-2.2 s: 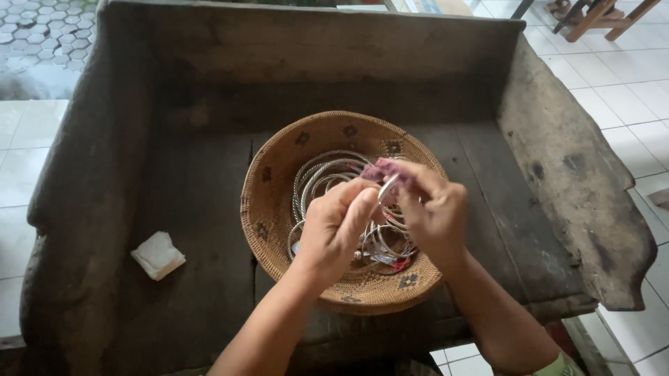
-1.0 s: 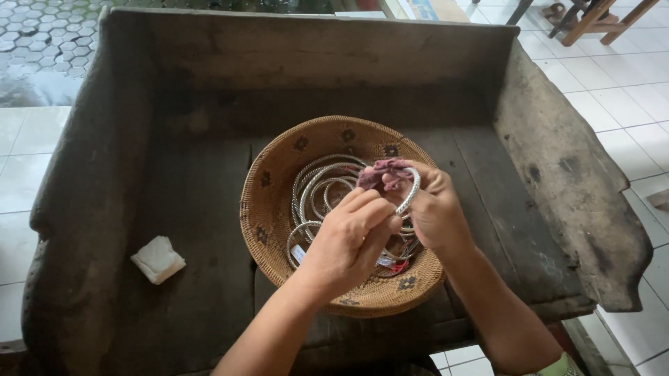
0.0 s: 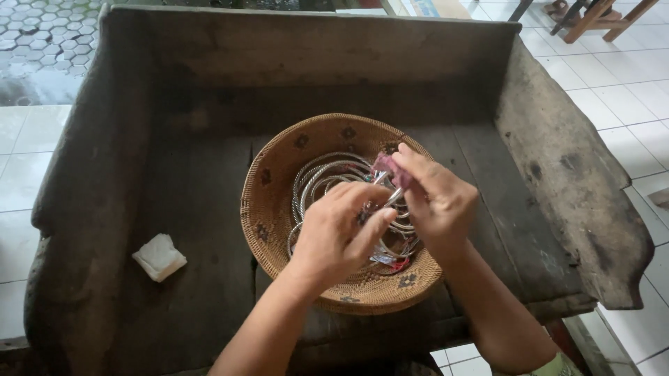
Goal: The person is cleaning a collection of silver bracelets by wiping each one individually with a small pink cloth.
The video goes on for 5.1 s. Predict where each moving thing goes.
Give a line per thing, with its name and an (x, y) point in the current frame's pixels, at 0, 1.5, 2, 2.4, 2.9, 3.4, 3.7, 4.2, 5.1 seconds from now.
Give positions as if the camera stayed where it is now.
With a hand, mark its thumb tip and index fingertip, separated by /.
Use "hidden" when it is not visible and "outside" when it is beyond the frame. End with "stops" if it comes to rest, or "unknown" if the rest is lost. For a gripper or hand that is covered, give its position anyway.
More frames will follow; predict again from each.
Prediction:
textured silver bracelet: (391, 191) (377, 204) (360, 179) (372, 203) (366, 195) (377, 203) (372, 206) (382, 200) (376, 190)
small pink cloth: (391, 170) (377, 194) (394, 190) (403, 196) (402, 188) (414, 197) (386, 198) (416, 191) (417, 190)
left hand: (390, 214)/(391, 198) (375, 200)/(374, 220) (319, 173)/(330, 198) (358, 185)/(356, 215) (339, 182)/(342, 211) (355, 190)/(348, 216) (359, 185)/(367, 212) (356, 190)/(350, 227) (342, 186)/(335, 220)
right hand: (401, 173)/(395, 161) (390, 196)/(376, 184) (398, 191)/(384, 187) (402, 184)/(397, 206) (403, 180)/(392, 193) (413, 186)/(399, 208) (387, 197)/(380, 211) (417, 179)/(401, 200) (418, 181)/(398, 203)

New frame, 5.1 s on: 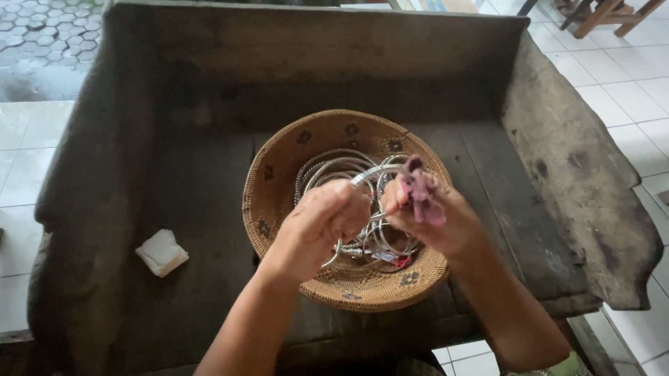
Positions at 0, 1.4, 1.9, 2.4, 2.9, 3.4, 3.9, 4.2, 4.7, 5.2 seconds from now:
textured silver bracelet: (378, 190) (375, 190) (373, 211) (388, 182) (375, 211) (376, 179) (373, 205) (385, 186) (374, 212) (391, 204)
small pink cloth: (420, 190) (417, 184) (383, 207) (429, 182) (390, 206) (423, 186) (391, 194) (417, 182) (386, 205) (424, 199)
left hand: (344, 186)/(337, 220) (343, 181)/(351, 219) (371, 191)/(384, 224) (347, 182)/(375, 213) (373, 204)/(369, 236) (337, 182)/(347, 219) (355, 182)/(370, 220) (354, 184)/(377, 208) (368, 198)/(370, 226) (361, 210)/(383, 216)
right hand: (422, 180)/(401, 203) (414, 178)/(399, 194) (378, 207)/(378, 228) (436, 166)/(411, 190) (388, 207)/(378, 225) (421, 197)/(402, 196) (390, 197)/(385, 213) (423, 174)/(407, 183) (384, 202)/(368, 208) (418, 185)/(405, 208)

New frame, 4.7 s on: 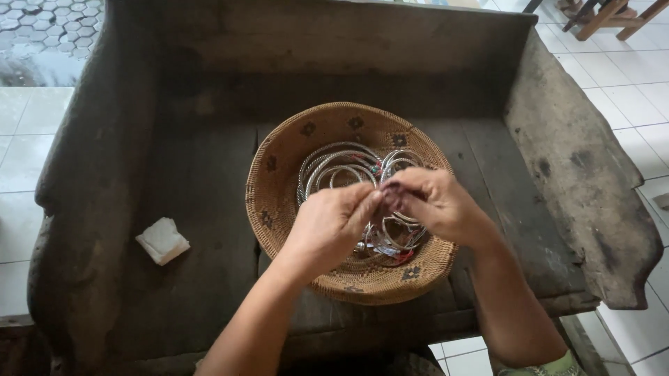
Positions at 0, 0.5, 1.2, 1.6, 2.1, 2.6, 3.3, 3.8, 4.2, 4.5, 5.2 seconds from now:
textured silver bracelet: (380, 204) (398, 196) (410, 198) (414, 196) (417, 192) (418, 193) (402, 201) (405, 197) (413, 192) (418, 192) (408, 198)
small pink cloth: (393, 196) (431, 192) (426, 179) (431, 178) (439, 174) (444, 175) (406, 191) (414, 195) (432, 173) (429, 181) (433, 188)
left hand: (376, 188)/(376, 218) (369, 200)/(390, 207) (406, 214)/(413, 229) (411, 217)/(414, 218) (405, 213)/(409, 216) (406, 215)/(410, 216) (402, 210)/(400, 223) (405, 212)/(409, 215) (406, 215)/(412, 218) (429, 195)/(402, 169) (420, 240)/(414, 185)
right hand: (391, 193)/(375, 200) (425, 178)/(411, 201) (421, 150)/(408, 193) (423, 151)/(403, 187) (426, 146)/(402, 184) (425, 148)/(404, 189) (411, 171)/(394, 195) (414, 178)/(409, 198) (424, 151)/(402, 175) (434, 154)/(426, 194) (430, 166)/(409, 175)

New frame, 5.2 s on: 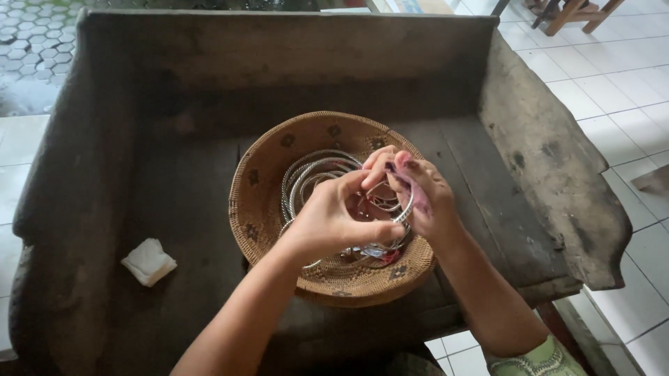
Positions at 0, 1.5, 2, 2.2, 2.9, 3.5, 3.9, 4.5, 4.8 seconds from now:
textured silver bracelet: (388, 201) (378, 223) (370, 221) (371, 225) (377, 221) (377, 212) (380, 209) (387, 213) (376, 226)
small pink cloth: (411, 189) (385, 218) (387, 220) (382, 225) (392, 212) (399, 203) (402, 200) (406, 201) (399, 230)
left hand: (400, 240)/(392, 188) (391, 258)/(391, 213) (385, 253)/(390, 214) (380, 260)/(387, 201) (385, 243)/(392, 196) (386, 243)/(395, 191) (386, 239)/(392, 190) (389, 232)/(398, 184) (381, 264)/(394, 206)
right hand: (407, 168)/(388, 179) (392, 214)/(385, 229) (393, 214)/(386, 223) (384, 214)/(381, 222) (382, 211)/(373, 204) (406, 188)/(391, 209) (416, 180)/(391, 209) (422, 184)/(388, 201) (405, 231)/(381, 222)

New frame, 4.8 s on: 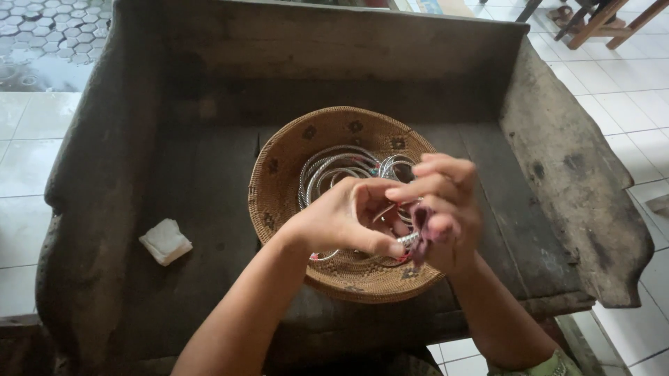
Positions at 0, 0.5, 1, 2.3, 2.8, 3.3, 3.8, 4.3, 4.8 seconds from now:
textured silver bracelet: (397, 225) (395, 216) (408, 212) (423, 195) (431, 190) (440, 196) (438, 199) (439, 204) (418, 204)
small pink cloth: (421, 230) (420, 221) (432, 214) (439, 178) (451, 176) (460, 180) (460, 180) (453, 179) (423, 207)
left hand: (402, 263)/(416, 207) (411, 249)/(411, 192) (409, 245)/(415, 198) (416, 209)/(417, 223) (421, 215)/(417, 219) (427, 223)/(422, 227) (427, 225)/(422, 228) (426, 232)/(421, 236) (427, 220)/(415, 228)
right hand: (430, 231)/(402, 221) (414, 217)/(400, 211) (398, 219)/(409, 211) (440, 165)/(434, 185) (464, 198)/(429, 179) (452, 167)/(428, 185) (485, 153)/(450, 194) (475, 146)/(448, 192) (433, 209)/(414, 213)

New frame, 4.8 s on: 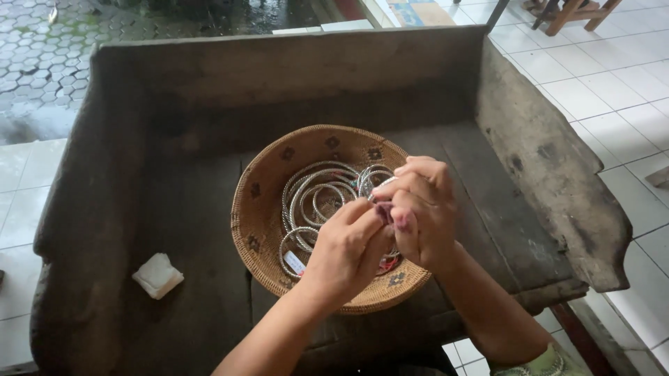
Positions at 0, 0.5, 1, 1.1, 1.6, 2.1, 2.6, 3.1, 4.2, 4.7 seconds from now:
textured silver bracelet: (385, 211) (410, 207) (382, 210) (391, 204) (376, 182) (358, 179) (367, 184) (369, 206) (383, 198) (394, 173)
small pink cloth: (390, 214) (429, 190) (388, 203) (404, 191) (401, 189) (404, 172) (377, 176) (365, 183) (369, 181) (378, 169)
left hand: (394, 226)/(386, 235) (389, 235)/(386, 255) (384, 223)/(383, 235) (385, 221)/(386, 232) (354, 200)/(370, 216) (333, 191)/(356, 207) (355, 201)/(365, 216) (364, 206)/(373, 224) (393, 226)/(383, 237) (366, 209)/(374, 182)
right hand: (395, 215)/(385, 219) (431, 159)/(422, 198) (390, 196)/(384, 206) (403, 187)/(386, 202) (391, 173)/(397, 191) (402, 161)/(392, 168) (369, 178)/(365, 178) (369, 183)/(365, 169) (374, 183)/(370, 180) (376, 166)/(378, 165)

